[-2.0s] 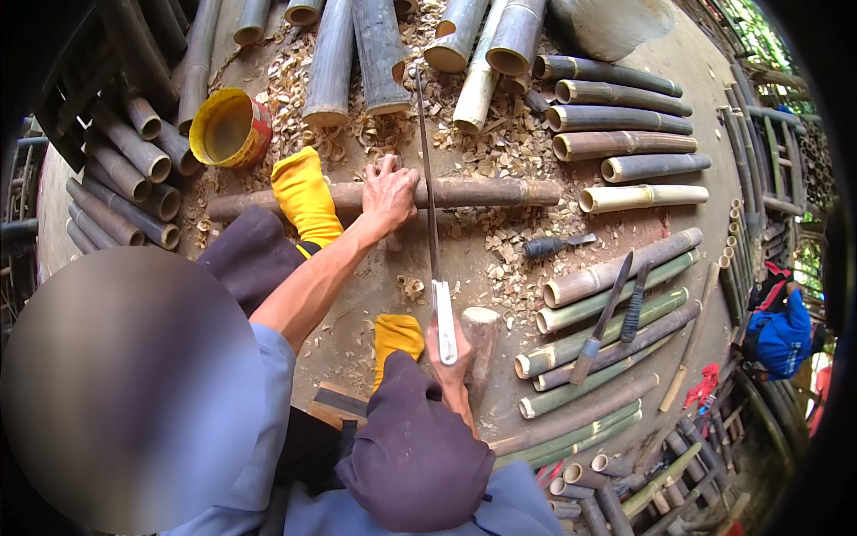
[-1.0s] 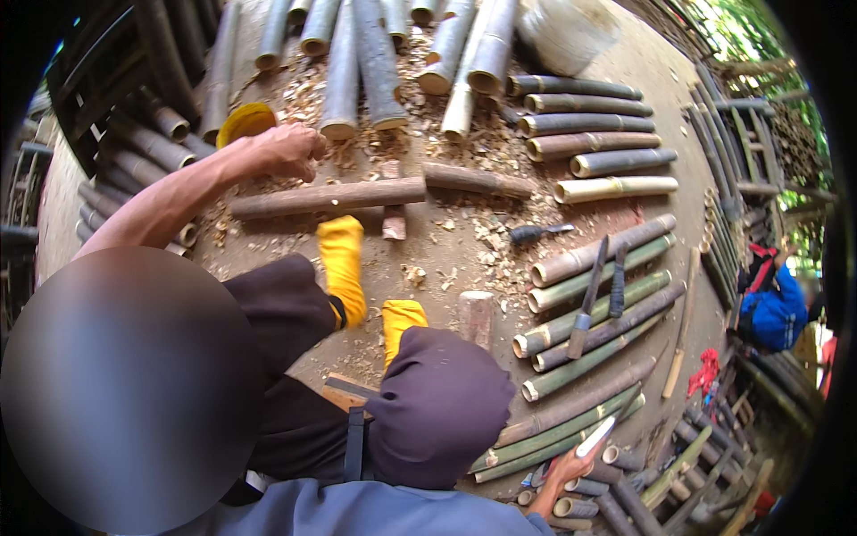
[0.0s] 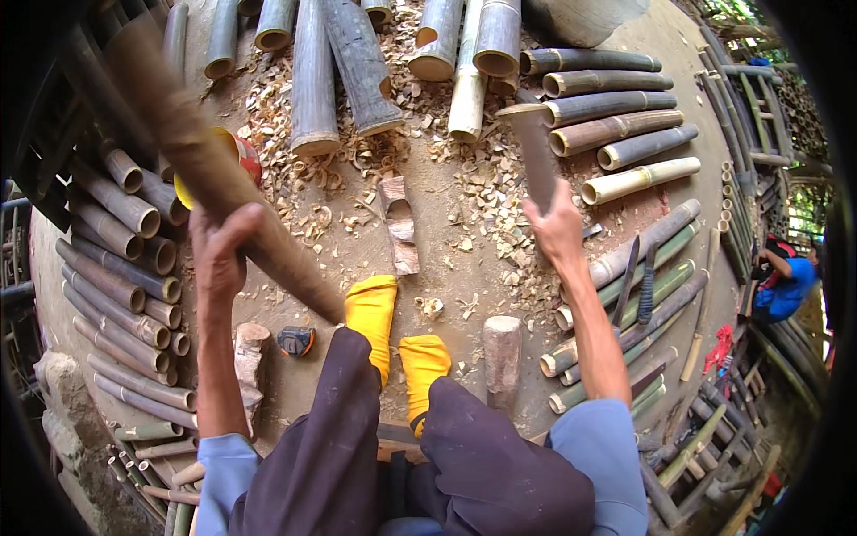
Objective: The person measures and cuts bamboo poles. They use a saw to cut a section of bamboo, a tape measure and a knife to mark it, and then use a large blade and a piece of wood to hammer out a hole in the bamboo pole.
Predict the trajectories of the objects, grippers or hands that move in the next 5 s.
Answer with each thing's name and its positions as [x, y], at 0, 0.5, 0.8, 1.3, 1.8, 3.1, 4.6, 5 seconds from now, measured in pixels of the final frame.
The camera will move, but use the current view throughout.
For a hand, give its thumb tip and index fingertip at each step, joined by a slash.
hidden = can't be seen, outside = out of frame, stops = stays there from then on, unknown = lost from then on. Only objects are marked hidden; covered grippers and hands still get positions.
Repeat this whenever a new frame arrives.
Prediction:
long brown bamboo pole: [228, 194] [355, 231] [343, 233] [345, 235] [344, 235] [344, 235] [359, 236] [360, 238]
short brown bamboo piece: [537, 158] [607, 203] stops
yellow and black tape measure: [296, 340] [296, 340] [433, 319] [406, 312] [374, 315] [439, 219] [447, 211] [446, 213]
small black-handled carving knife: [591, 230] [591, 230] [591, 230] [591, 230] [591, 230] [591, 230] [373, 287] [377, 284]
left hand: [248, 213]/[244, 181] [351, 249]/[350, 210] [306, 362]/[300, 331] [318, 262]/[311, 221] [362, 310]/[372, 305] [423, 229]/[464, 186] [422, 222]/[478, 188] [420, 221]/[477, 188]
right hand: [522, 203]/[542, 189] [520, 265]/[542, 239] [432, 317]/[428, 291] [398, 318]/[409, 288] [371, 324]/[370, 295] [450, 231]/[440, 198] [392, 309]/[390, 274] [394, 304]/[392, 268]

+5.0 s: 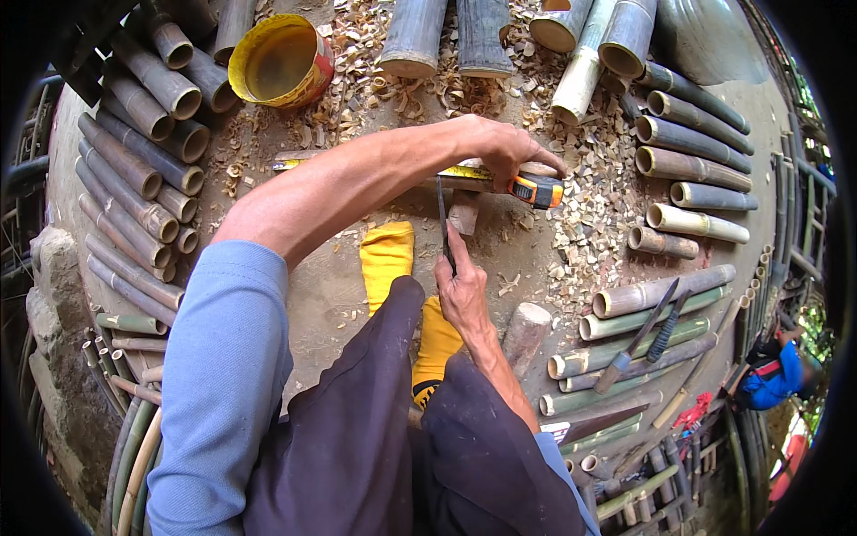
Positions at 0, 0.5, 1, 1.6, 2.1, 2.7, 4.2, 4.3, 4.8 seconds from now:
long brown bamboo pole: [428, 180] [429, 180] [430, 182] [429, 182] [432, 182] [432, 168] [454, 161] [489, 176] [499, 164]
white-handled hand saw: [592, 426] [592, 426] [592, 426] [592, 426] [592, 426] [592, 426] [592, 426] [587, 446] [596, 441]
yellow and black tape measure: [537, 192] [538, 190] [539, 191] [536, 190] [537, 191] [395, 202] hidden hidden hidden
small black-handled carving knife: [446, 239] [448, 237] [449, 238] [446, 238] [447, 249] [613, 261] [598, 275] stops
left hand: [498, 186]/[564, 177] [499, 187]/[564, 178] [499, 189]/[565, 178] [500, 187]/[565, 177] [500, 189]/[567, 179] [338, 219]/[358, 198] [415, 181]/[430, 143] [458, 198]/[471, 156] [477, 188]/[488, 147]
right hand: [442, 260]/[453, 222] [445, 259]/[454, 222] [446, 258]/[454, 223] [441, 260]/[452, 220] [450, 273]/[457, 240] [599, 254]/[624, 261] [548, 430]/[570, 428] [539, 437]/[557, 435] [534, 431]/[548, 433]

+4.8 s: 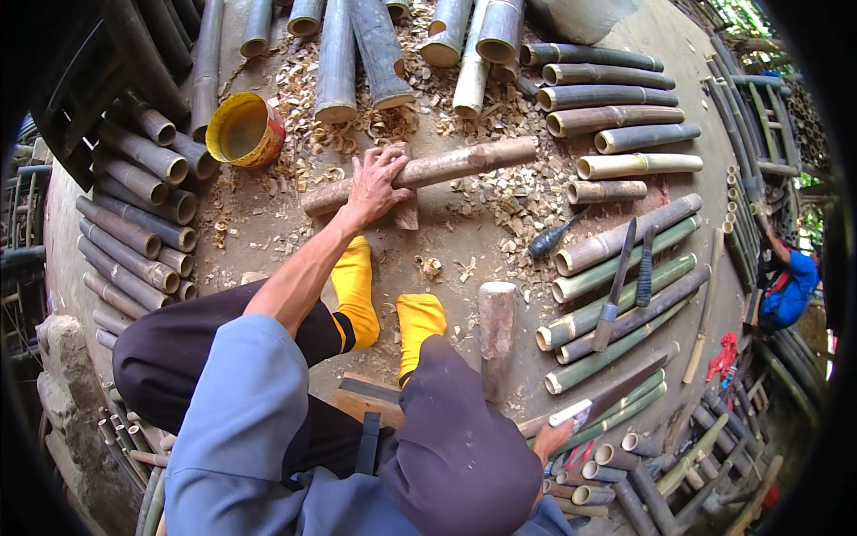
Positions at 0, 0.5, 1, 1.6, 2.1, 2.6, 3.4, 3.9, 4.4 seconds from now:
white-handled hand saw: [609, 398] [615, 295] [433, 265] [484, 207] [453, 232] [428, 234] [455, 235] [447, 240] [454, 274]
thick gray bamboo with holes: [380, 50] [380, 50] [380, 50] [369, 47] [357, 50] stops
left hand: [410, 197]/[408, 160] [409, 188]/[407, 161] [414, 179]/[407, 167] [383, 112]/[397, 89] [426, 176]/[423, 158] [403, 175]/[395, 157] [426, 166]/[422, 161] [429, 175]/[421, 165] [427, 176]/[417, 165]
right hand: [551, 420]/[566, 417] [558, 401]/[600, 389] [442, 359]/[462, 338] [478, 324]/[501, 298] [465, 341]/[482, 313] [446, 341]/[464, 314] [467, 337]/[486, 306] [460, 340]/[475, 314] [469, 379]/[480, 354]

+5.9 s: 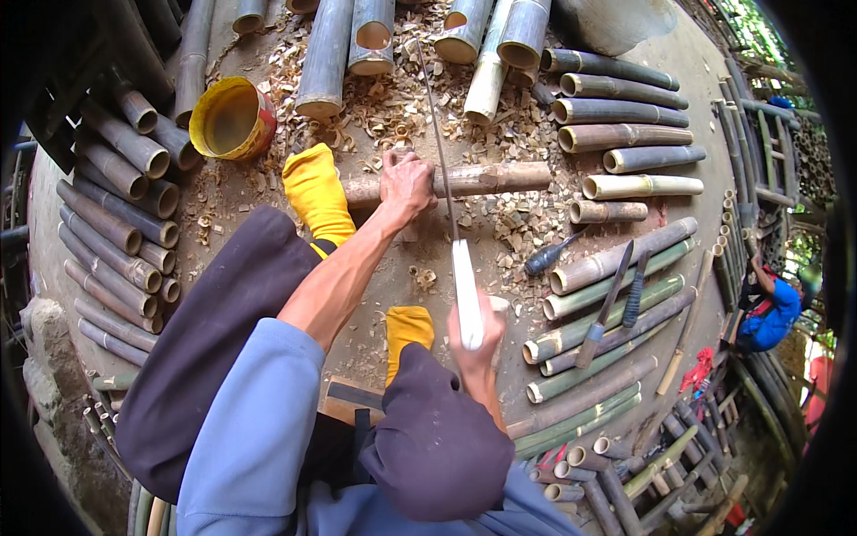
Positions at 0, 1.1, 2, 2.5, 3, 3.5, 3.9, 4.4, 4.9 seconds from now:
white-handled hand saw: [453, 221] [467, 278] [463, 223] [463, 259] [470, 282] [470, 290] [471, 279] stops
right hand: [463, 315]/[469, 299] [463, 379]/[479, 356] [461, 325]/[472, 301] [462, 342]/[475, 320] [469, 386]/[486, 361] [470, 389]/[485, 368] [465, 365]/[476, 348] [468, 356]/[479, 335] [469, 363]/[477, 341]

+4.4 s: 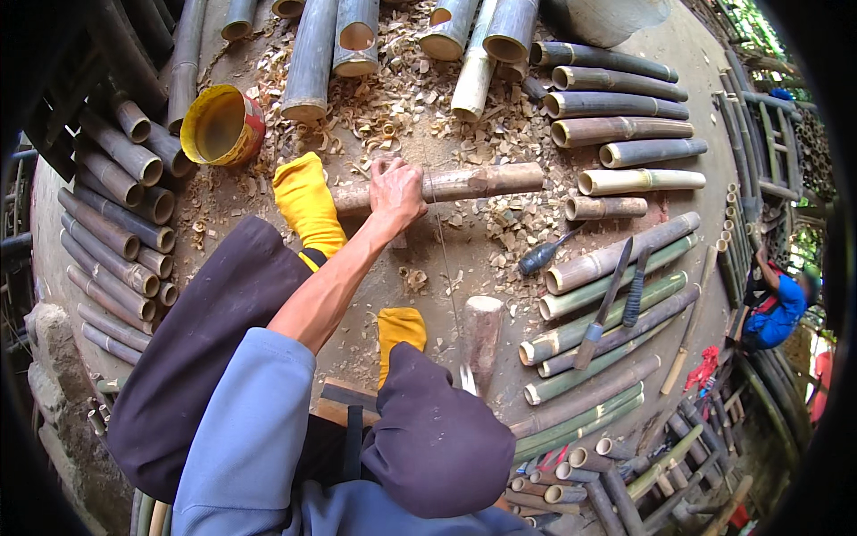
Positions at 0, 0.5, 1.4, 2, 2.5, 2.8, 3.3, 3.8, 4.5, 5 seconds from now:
long brown bamboo pole: [433, 186] [434, 190] [429, 189] [361, 202] stops
short brown bamboo piece: hidden hidden hidden [488, 168] [488, 168] [482, 167] outside hidden hidden hidden
white-handled hand saw: [450, 284] [452, 281] [444, 274] [611, 434] [640, 413] [640, 413] [640, 413] hidden hidden hidden
yellow and black tape measure: hidden hidden hidden [281, 329] [274, 329] [269, 329] [263, 329] [282, 321] [282, 316] [284, 311]
left hand: [418, 206]/[415, 186] [414, 204]/[413, 185] [415, 205]/[412, 186] [393, 178]/[400, 128] [278, 249]/[289, 218] [325, 294]/[327, 276] [272, 318]/[270, 304] [215, 358]/[192, 346] [287, 336]/[270, 303] [289, 309]/[283, 317]
right hand: [460, 361]/[470, 340] [460, 368]/[468, 346] [457, 353]/[466, 339] [570, 442]/[577, 445] [540, 334]/[558, 310] [499, 191]/[500, 155] outside [409, 241]/[420, 199] [414, 251]/[417, 224] [325, 297]/[310, 274]

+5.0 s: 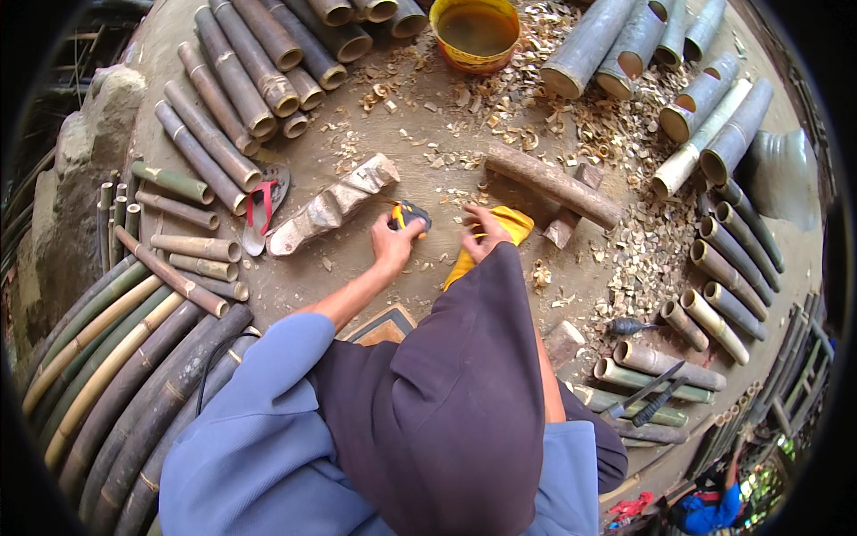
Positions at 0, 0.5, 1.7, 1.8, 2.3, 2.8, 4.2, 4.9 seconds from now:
long brown bamboo pole: [554, 186] [554, 186] [554, 186] [554, 186] [579, 190] [706, 272] [578, 138] [599, 143]
yellow and black tape measure: [410, 218] [469, 223] [451, 234] [420, 238] [359, 286] hidden hidden hidden
large long-bladed knife: [645, 390] [645, 390] [645, 390] [645, 390] [645, 390] [645, 390] [779, 301] [621, 215]
long notched wooden block: [333, 205] [333, 205] [333, 205] [333, 205] [341, 199] [552, 196] [581, 198] [581, 198]
left hand: [420, 221]/[402, 222] [452, 210]/[453, 217] [456, 222]/[464, 209] [426, 232]/[433, 219] [352, 224]/[336, 181] [541, 219]/[568, 170] [592, 89]/[588, 77] [620, 88]/[610, 71]
right hand: [465, 236]/[466, 206] [451, 230]/[468, 207] [446, 254]/[473, 200] [482, 246]/[501, 195] [608, 250]/[630, 226] [671, 327]/[699, 317] [729, 344]/[738, 336] [578, 265]/[598, 266]

